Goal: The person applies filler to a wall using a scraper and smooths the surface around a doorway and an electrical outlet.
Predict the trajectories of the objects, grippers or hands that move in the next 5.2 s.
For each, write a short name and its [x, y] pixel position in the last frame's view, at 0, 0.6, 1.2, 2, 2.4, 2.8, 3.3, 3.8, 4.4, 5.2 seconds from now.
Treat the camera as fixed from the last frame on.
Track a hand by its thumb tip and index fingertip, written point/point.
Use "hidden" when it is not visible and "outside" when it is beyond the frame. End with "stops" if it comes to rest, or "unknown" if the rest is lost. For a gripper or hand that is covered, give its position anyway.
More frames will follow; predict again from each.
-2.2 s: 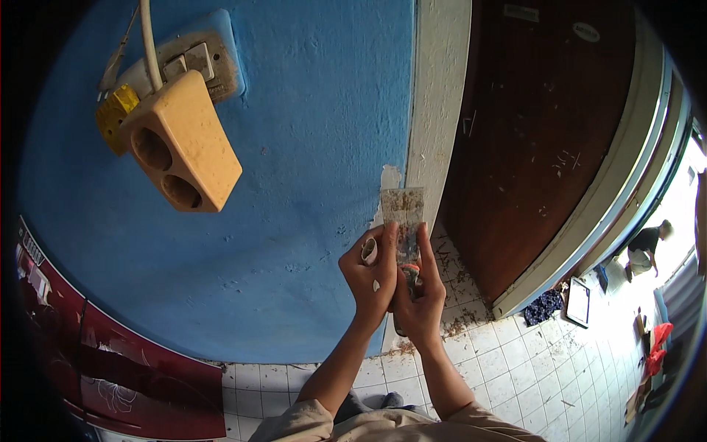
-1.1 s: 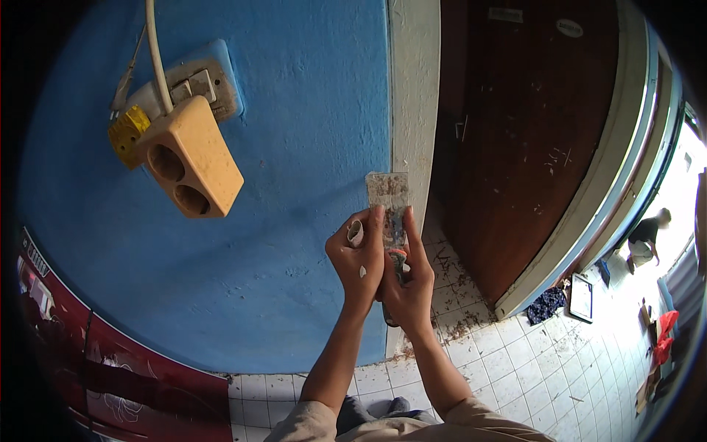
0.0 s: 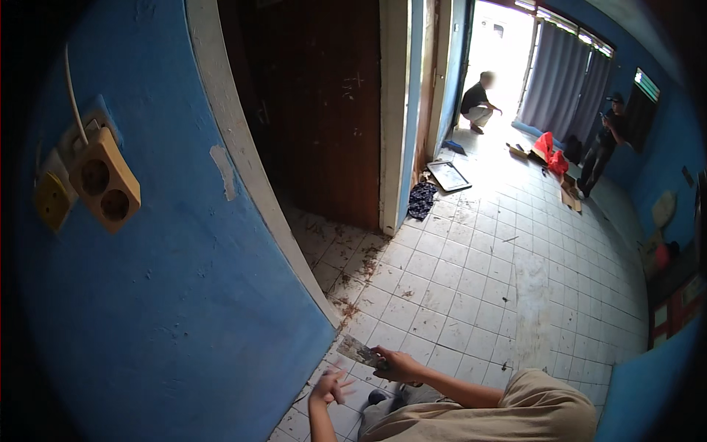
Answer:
metal scraper with paint-stained handle: [373, 359] [370, 361] [368, 371] [320, 210] [258, 205] [254, 206] [261, 210] [264, 218] [265, 220] [250, 202]
small roll of sandpaper: [335, 391] [338, 385] [341, 392] [311, 255] [201, 245] [194, 248] [200, 251] [196, 251] [202, 254] [190, 239]
left hand: [349, 379]/[347, 364] [330, 348]/[335, 347] [331, 354]/[340, 352] [308, 235]/[307, 218] [236, 218]/[249, 198] [232, 219]/[241, 198] [234, 218]/[244, 197] [232, 223]/[242, 201] [237, 224]/[242, 206] [221, 212]/[231, 185]
right hand: [373, 374]/[371, 350] [365, 372]/[357, 348] [367, 382]/[355, 361] [330, 229]/[317, 209] [268, 230]/[257, 220] [261, 234]/[245, 218] [269, 232]/[256, 216] [291, 236]/[270, 230] [289, 239]/[269, 235] [275, 226]/[254, 222]

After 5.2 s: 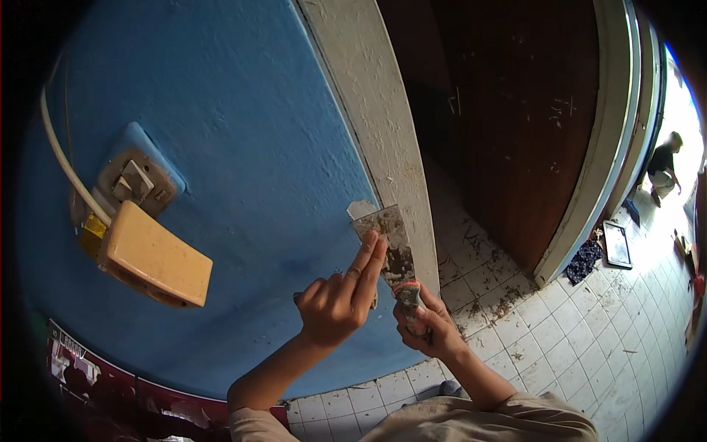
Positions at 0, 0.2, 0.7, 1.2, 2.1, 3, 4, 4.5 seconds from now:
metal scraper with paint-stained handle: [401, 271] [406, 291] [407, 285] [408, 284] [401, 419] [343, 382] [321, 365] [377, 355]
small roll of sandpaper: [299, 298] [308, 311] [311, 310] [314, 314] [383, 430] [314, 402] [279, 384] [309, 401]
left hand: [355, 273]/[381, 246] [370, 283]/[382, 265] [373, 282]/[383, 262] [384, 283]/[384, 256] [382, 401]/[391, 396] [300, 385]/[318, 342] [249, 371]/[260, 315] [322, 382]/[333, 360]
right hand: [418, 313]/[397, 287] [425, 324]/[402, 302] [424, 318]/[407, 291] [426, 317]/[403, 292] [410, 433]/[403, 417] [321, 384]/[325, 382] [301, 367]/[277, 313] [368, 353]/[352, 326]

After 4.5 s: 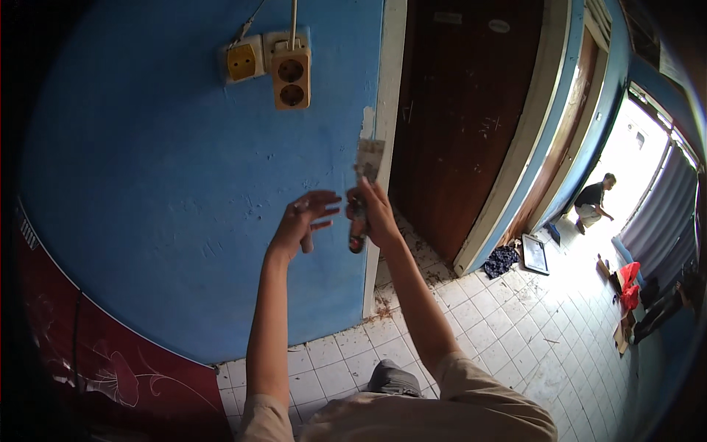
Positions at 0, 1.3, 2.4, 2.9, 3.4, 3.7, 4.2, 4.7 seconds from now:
metal scraper with paint-stained handle: [363, 190] [374, 181] [371, 175] [373, 177] [374, 167] [376, 166] [376, 168] [378, 159]
small roll of sandpaper: [305, 234] [352, 183] [347, 177] [349, 179] [349, 168] [352, 167] [353, 169] [356, 158]
left hand: [326, 204]/[333, 195] [363, 167]/[363, 175] [358, 162]/[360, 172] [360, 163]/[361, 172] [360, 152]/[361, 162] [364, 152]/[365, 160] [364, 152]/[365, 161] [367, 144]/[368, 153]
right hand: [362, 180]/[350, 173] [373, 185]/[385, 161] [369, 179]/[376, 156] [371, 180]/[380, 156] [371, 170]/[379, 146] [374, 171]/[382, 146] [374, 169]/[382, 145] [376, 164]/[381, 142]

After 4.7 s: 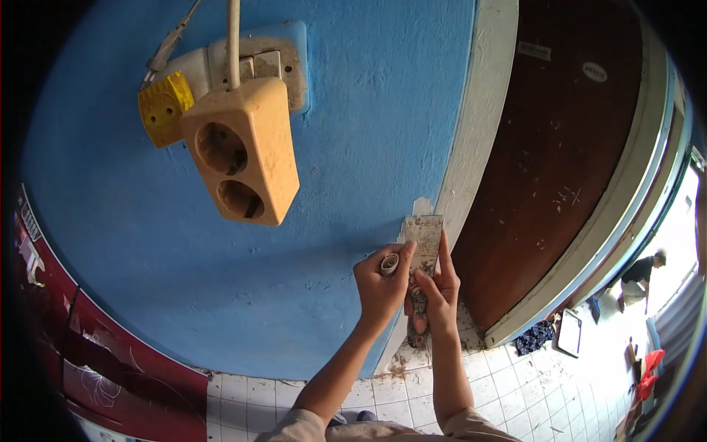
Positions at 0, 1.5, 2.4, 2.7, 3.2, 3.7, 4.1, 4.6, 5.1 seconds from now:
metal scraper with paint-stained handle: [421, 270] [424, 266] [416, 278] [418, 271] [414, 280] [408, 292] [409, 283] [409, 285] [410, 266]
small roll of sandpaper: [389, 264] [392, 258] [386, 269] [386, 262] [384, 273] [378, 288] [376, 277] [377, 280] [374, 260]
left hand: [410, 247]/[409, 256] [414, 239]/[413, 248] [407, 246]/[404, 258] [408, 242]/[406, 250] [404, 251]/[401, 259] [396, 265]/[394, 274] [397, 254]/[394, 264] [399, 256]/[398, 265] [398, 238]/[397, 250]
right hand: [416, 276]/[433, 237] [420, 270]/[442, 229] [412, 276]/[437, 235] [414, 273]/[438, 231] [411, 281]/[435, 241] [401, 292]/[424, 254] [403, 284]/[429, 243] [405, 286]/[431, 245] [405, 274]/[429, 230]

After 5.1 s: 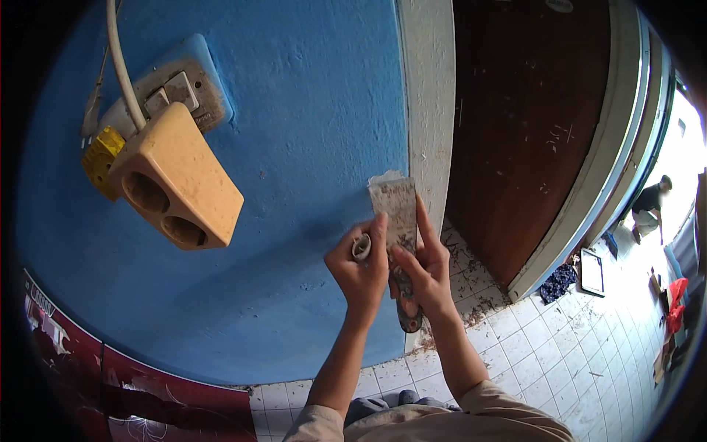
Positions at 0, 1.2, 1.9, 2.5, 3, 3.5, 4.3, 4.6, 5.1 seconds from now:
metal scraper with paint-stained handle: [401, 245] [404, 273] [403, 270] [393, 244] [396, 251] [405, 246] outside outside outside
small roll of sandpaper: [361, 248] [370, 275] [368, 275] [353, 245] [348, 315] [321, 414] outside outside [359, 407]
left hand: [380, 219]/[384, 231] [385, 249]/[387, 258] [382, 244]/[384, 254] [372, 219]/[374, 228] [374, 312]/[351, 292] [345, 423]/[327, 401] [362, 423]/[366, 418] [390, 422]/[391, 421] [383, 407]/[386, 402]
right hand: [397, 255]/[415, 202] [399, 277]/[416, 230] [397, 272]/[415, 224] [388, 254]/[408, 201] [389, 254]/[410, 203] [402, 245]/[423, 198] outside/[391, 425] outside/[411, 436] outside

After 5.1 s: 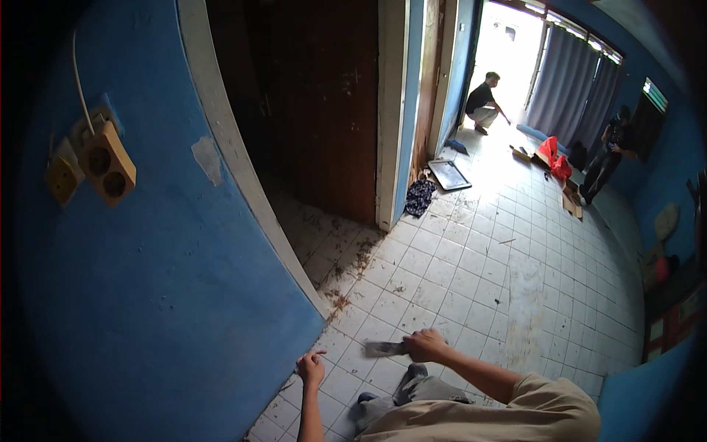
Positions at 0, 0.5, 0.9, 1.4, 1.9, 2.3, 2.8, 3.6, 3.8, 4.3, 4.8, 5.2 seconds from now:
metal scraper with paint-stained handle: [400, 348] [355, 340] [339, 331] [332, 339] [314, 291] [273, 202] [252, 182] [254, 184] [251, 186] [246, 185] [242, 180] [240, 177]
small roll of sandpaper: [307, 362] [335, 364] [288, 325] [290, 329] [277, 369] [240, 355] [258, 266] [268, 263] [277, 262] [283, 258] [289, 258] [291, 251]
left hand: [324, 350]/[324, 345] [324, 346]/[324, 346] [303, 316]/[300, 309] [305, 317]/[302, 309] [277, 366]/[273, 361] [240, 351]/[235, 344] [267, 263]/[262, 259] [279, 262]/[274, 255] [287, 263]/[282, 256] [294, 258]/[289, 250] [303, 258]/[299, 253] [306, 254]/[299, 244]
right hand: [403, 359]/[396, 350] [348, 341]/[354, 345] [341, 321]/[338, 341] [334, 328]/[331, 347] [312, 294]/[312, 296] [272, 204]/[272, 201] [254, 178]/[262, 177] [254, 183]/[261, 181] [251, 185]/[258, 185] [248, 182]/[256, 181] [246, 178]/[253, 173] [245, 174]/[249, 172]

